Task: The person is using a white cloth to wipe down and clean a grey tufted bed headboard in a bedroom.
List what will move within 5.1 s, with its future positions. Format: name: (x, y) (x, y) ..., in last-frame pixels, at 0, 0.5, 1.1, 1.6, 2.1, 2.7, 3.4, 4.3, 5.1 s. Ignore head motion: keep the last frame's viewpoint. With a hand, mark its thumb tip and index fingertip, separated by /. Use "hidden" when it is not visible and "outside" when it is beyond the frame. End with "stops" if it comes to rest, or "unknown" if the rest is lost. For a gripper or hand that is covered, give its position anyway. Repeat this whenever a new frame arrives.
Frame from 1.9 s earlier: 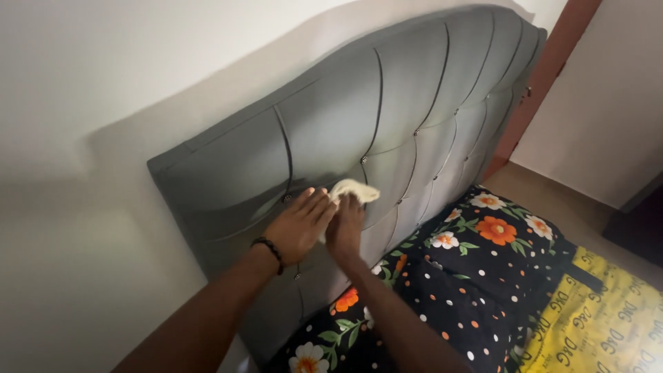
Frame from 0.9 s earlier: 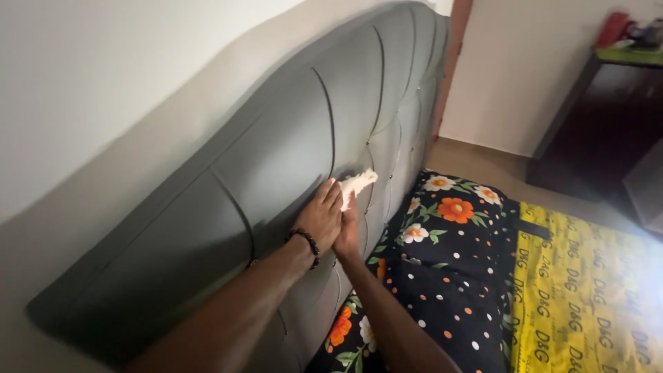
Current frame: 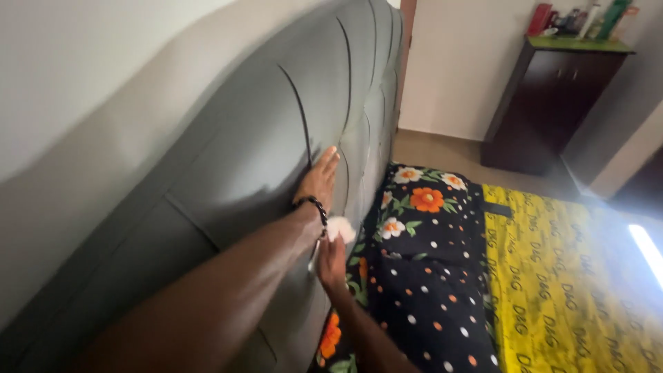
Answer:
white cloth: (337, 231) (340, 178) (340, 208) (352, 180) (347, 180) (340, 207) (343, 191) (340, 253) (346, 156)
left hand: (306, 201)/(332, 178) (291, 212)/(324, 186) (318, 199)/(330, 177) (317, 204)/(333, 179) (324, 198)/(334, 184) (330, 207)/(336, 187) (334, 203)/(338, 183) (336, 204)/(347, 191) (318, 125)/(344, 92)
right hand: (323, 243)/(325, 232) (337, 196)/(341, 183) (342, 212)/(342, 207) (346, 184)/(344, 170) (334, 208)/(335, 191) (330, 226)/(323, 223) (323, 223)/(331, 207) (335, 254)/(332, 258) (337, 172)/(343, 164)

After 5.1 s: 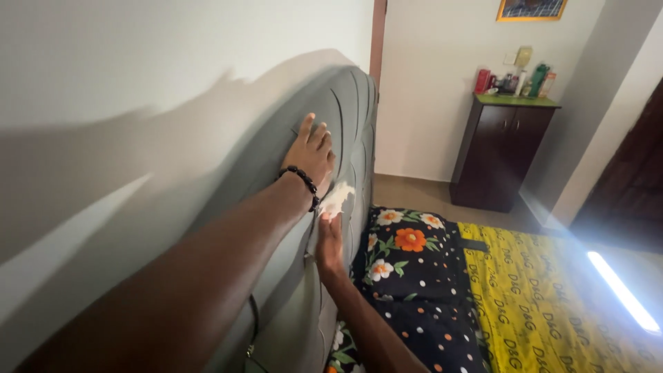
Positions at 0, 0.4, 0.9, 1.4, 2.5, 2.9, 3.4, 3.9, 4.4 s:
white cloth: (334, 202) (330, 185) (300, 105) (311, 83) (303, 86) (304, 79) (304, 93) (305, 97) (329, 137)
left hand: (312, 178)/(331, 152) (309, 139)/(294, 101) (285, 113)/(271, 77) (288, 100)/(275, 79) (299, 88)/(272, 72) (307, 91)/(274, 74) (314, 89)/(275, 69) (320, 89)/(278, 67) (327, 100)/(291, 80)
right hand: (327, 215)/(331, 209) (330, 191)/(333, 186) (297, 123)/(304, 107) (314, 83)/(316, 78) (297, 93)/(300, 85) (299, 83)/(302, 76) (295, 103)/(300, 86) (290, 110)/(296, 91) (326, 141)/(333, 146)

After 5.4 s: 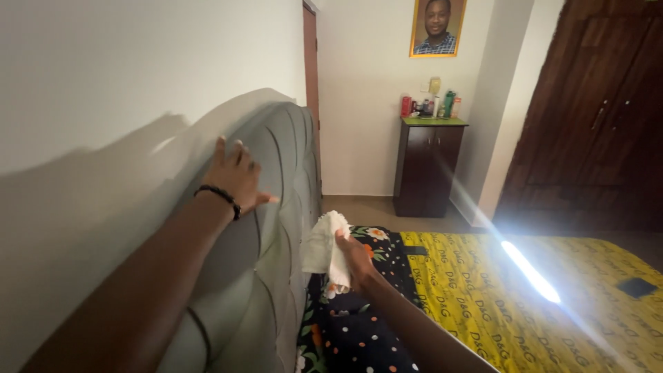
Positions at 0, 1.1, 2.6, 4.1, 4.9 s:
white cloth: (327, 252) (413, 278) (548, 307) outside outside
left hand: (275, 200)/(253, 162) (396, 241)/(392, 242) (511, 304)/(483, 292) outside outside
right hand: (339, 230)/(326, 238) (438, 275)/(429, 277) (597, 311)/(578, 294) outside outside

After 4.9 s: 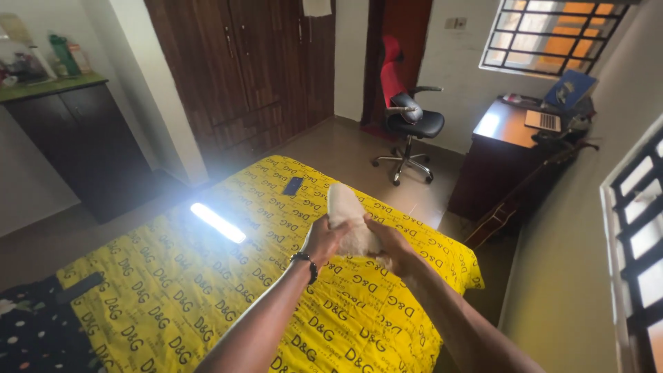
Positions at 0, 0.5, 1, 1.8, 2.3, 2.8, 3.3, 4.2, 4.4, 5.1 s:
white cloth: (349, 221) (362, 199) (368, 184) (365, 183) (373, 161) (393, 140) (403, 131) (410, 111) (402, 114) (391, 108)
left hand: (350, 224)/(348, 219) (346, 209)/(346, 218) (347, 177)/(365, 183) (361, 171)/(358, 180) (367, 150)/(369, 154) (388, 133)/(387, 134) (393, 130)/(391, 131) (414, 107)/(409, 106) (414, 112)/(410, 111) (379, 138)/(379, 139)
right hand: (368, 215)/(355, 225) (379, 183)/(372, 188) (378, 163)/(371, 165) (387, 173)/(384, 176) (381, 147)/(376, 156) (399, 126)/(398, 130) (413, 111)/(412, 117) (408, 84)/(403, 89) (420, 82)/(416, 86) (406, 74)/(403, 81)

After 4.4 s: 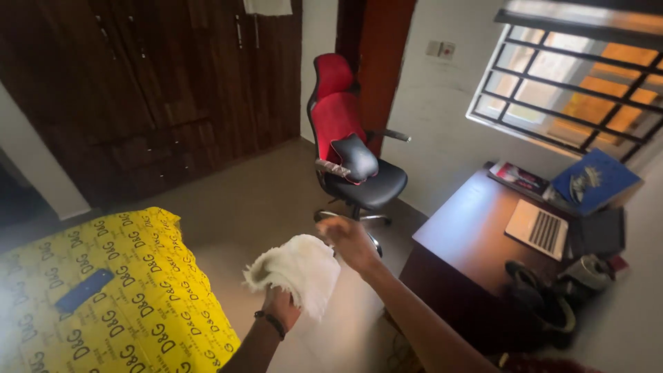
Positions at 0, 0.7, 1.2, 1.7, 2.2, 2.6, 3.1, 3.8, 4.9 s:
white cloth: (297, 270) (296, 237) (266, 213) (264, 169) (226, 145) (172, 124) (133, 111) (66, 79) outside
left hand: (319, 272)/(318, 262) (284, 272)/(287, 269) (278, 220)/(281, 216) (237, 186)/(241, 182) (203, 147)/(209, 143) (112, 124)/(138, 119) (97, 107)/(98, 106) (15, 74)/(15, 77) outside
right hand: (326, 229)/(320, 230) (310, 198)/(308, 207) (268, 173)/(270, 184) (281, 153)/(277, 164) (246, 122)/(243, 127) (198, 103)/(197, 107) (142, 84)/(141, 85) (83, 60)/(79, 59) outside

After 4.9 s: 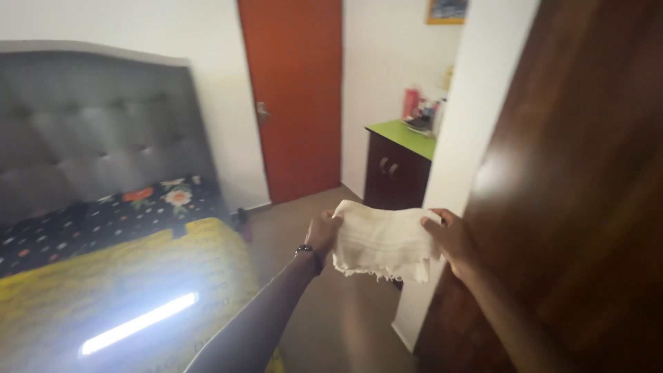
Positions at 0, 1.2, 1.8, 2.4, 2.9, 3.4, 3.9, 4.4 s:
white cloth: (383, 241) (311, 154) (282, 136) (265, 119) (243, 101) (217, 93) (183, 85) (169, 87)
left hand: (340, 217)/(343, 217) (293, 145)/(295, 146) (273, 126)/(270, 128) (260, 109)/(259, 110) (247, 95)/(243, 92) (214, 83)/(210, 85) (173, 79)/(174, 82) (164, 84)/(162, 87)
right hand: (423, 220)/(423, 215) (323, 135)/(319, 133) (283, 119)/(280, 120) (267, 111)/(264, 115) (246, 99)/(242, 102) (217, 86)/(215, 91) (187, 75)/(185, 80) (169, 72)/(164, 83)

